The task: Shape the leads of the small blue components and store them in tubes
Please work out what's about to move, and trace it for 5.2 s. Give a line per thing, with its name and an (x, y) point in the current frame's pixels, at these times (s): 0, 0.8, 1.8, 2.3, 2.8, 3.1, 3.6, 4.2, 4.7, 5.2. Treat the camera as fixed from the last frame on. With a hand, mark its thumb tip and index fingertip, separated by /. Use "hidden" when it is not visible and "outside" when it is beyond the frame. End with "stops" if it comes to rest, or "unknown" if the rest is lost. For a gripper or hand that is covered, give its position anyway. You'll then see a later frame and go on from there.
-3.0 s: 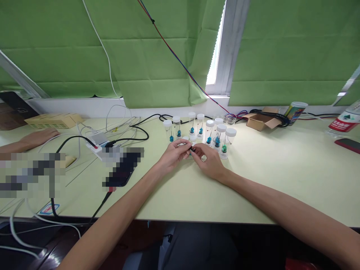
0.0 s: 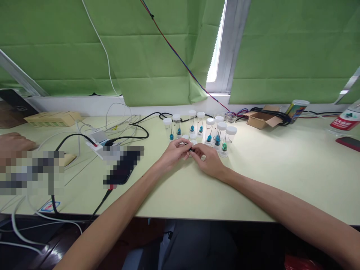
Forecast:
right hand: (192, 153)/(190, 152) (193, 151)/(194, 150) (193, 148)/(196, 149) (195, 146)/(196, 148) (195, 145)/(198, 147) (194, 146)/(197, 148) (194, 149)/(193, 148) (195, 145)/(197, 148) (194, 146)/(194, 148) (193, 150)/(192, 147)

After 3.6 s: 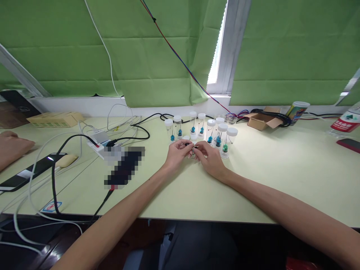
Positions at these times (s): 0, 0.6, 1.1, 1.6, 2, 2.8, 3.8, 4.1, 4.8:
left hand: (197, 144)/(193, 144) (197, 145)/(194, 146) (197, 145)/(193, 146) (196, 145)/(191, 146) (195, 144)/(192, 146) (195, 144)/(193, 148) (197, 144)/(196, 150) (196, 144)/(195, 150) (196, 143)/(194, 152)

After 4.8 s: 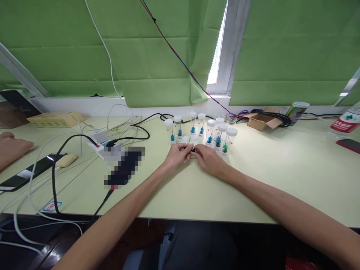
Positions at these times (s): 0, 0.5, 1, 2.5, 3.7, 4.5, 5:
right hand: (194, 153)/(193, 154) (195, 149)/(196, 155) (198, 144)/(200, 155) (196, 146)/(200, 158) (196, 146)/(199, 158) (194, 149)/(197, 157) (193, 152)/(194, 149)

